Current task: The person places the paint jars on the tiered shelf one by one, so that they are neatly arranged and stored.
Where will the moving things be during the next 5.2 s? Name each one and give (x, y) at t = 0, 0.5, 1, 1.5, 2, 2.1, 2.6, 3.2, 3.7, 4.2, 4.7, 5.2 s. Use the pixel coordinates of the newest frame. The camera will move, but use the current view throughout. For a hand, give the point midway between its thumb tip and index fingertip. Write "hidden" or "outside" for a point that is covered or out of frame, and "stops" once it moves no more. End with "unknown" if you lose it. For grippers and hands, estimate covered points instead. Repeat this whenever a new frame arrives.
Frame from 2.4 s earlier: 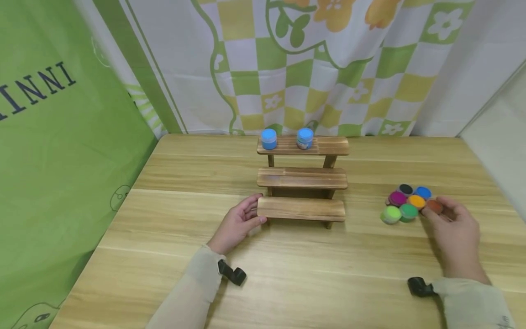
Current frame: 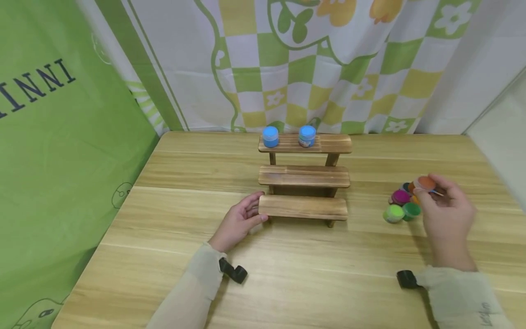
brown paint jar: (423, 185) (403, 173) (382, 163) (369, 154) (359, 148) (358, 146) (350, 142) (344, 139) stops
right hand: (422, 182) (402, 170) (382, 160) (368, 152) (359, 146) (357, 144) (351, 141) (345, 136) (342, 133) (342, 133) (346, 132) (351, 143)

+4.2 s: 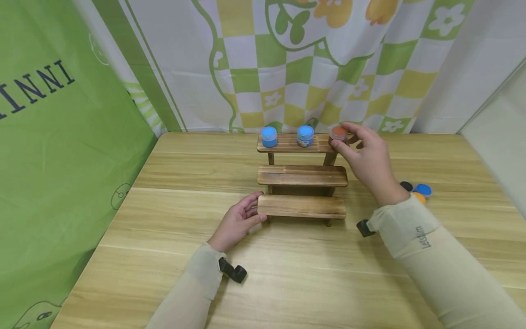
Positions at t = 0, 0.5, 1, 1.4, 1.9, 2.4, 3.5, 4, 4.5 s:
right hand: (339, 133) (343, 132) (349, 142) (359, 152) (371, 167) (380, 179) (406, 194) (415, 197) (415, 202)

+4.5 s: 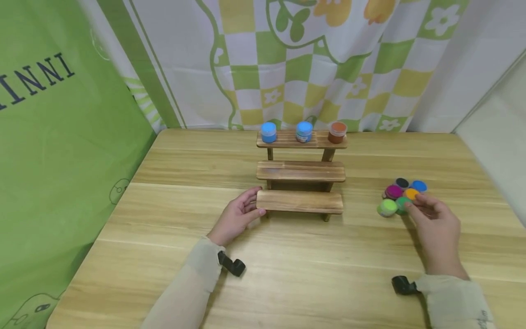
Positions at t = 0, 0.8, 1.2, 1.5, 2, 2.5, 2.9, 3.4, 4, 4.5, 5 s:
dark green paint jar: (402, 206) (402, 206) (402, 205) (405, 205) (407, 201) (396, 200) (386, 197) (366, 190) (343, 179) (325, 174) (308, 173)
right hand: (410, 198) (404, 204) (405, 203) (406, 201) (410, 198) (399, 197) (390, 196) (371, 189) (346, 178) (329, 174) (313, 172)

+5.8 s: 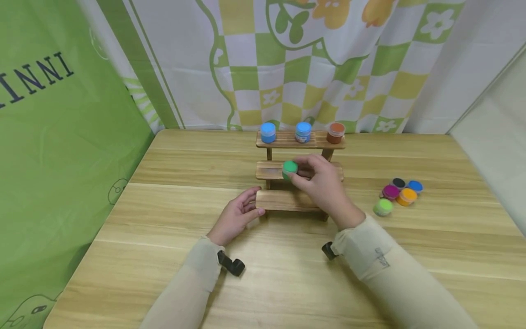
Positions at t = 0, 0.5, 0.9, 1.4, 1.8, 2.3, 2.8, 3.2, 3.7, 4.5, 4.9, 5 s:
dark green paint jar: (290, 169) (281, 167) (275, 167) (270, 166) stops
right hand: (294, 169) (286, 166) (279, 166) (274, 165) (274, 165) (280, 166) (300, 170) (317, 172) (340, 172) (372, 177) (387, 183) (389, 183)

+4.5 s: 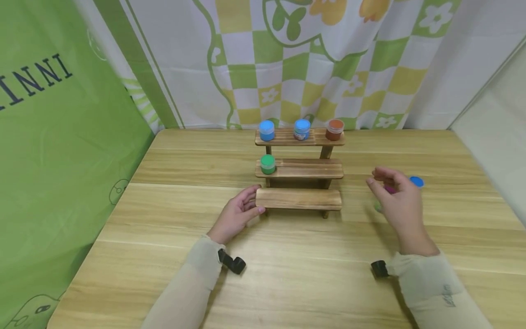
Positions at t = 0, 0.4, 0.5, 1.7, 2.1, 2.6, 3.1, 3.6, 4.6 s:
right hand: (372, 174) (387, 179) (389, 180) (410, 189) (408, 191) (409, 191) (409, 191) (411, 189) (406, 185)

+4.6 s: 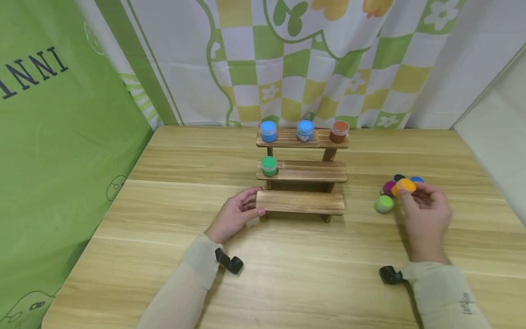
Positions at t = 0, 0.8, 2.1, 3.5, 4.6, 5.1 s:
orange paint jar: (404, 187) (374, 187) (351, 175) (323, 167) (307, 166) (305, 166)
right hand: (407, 186) (378, 185) (355, 175) (326, 166) (310, 167) (309, 168)

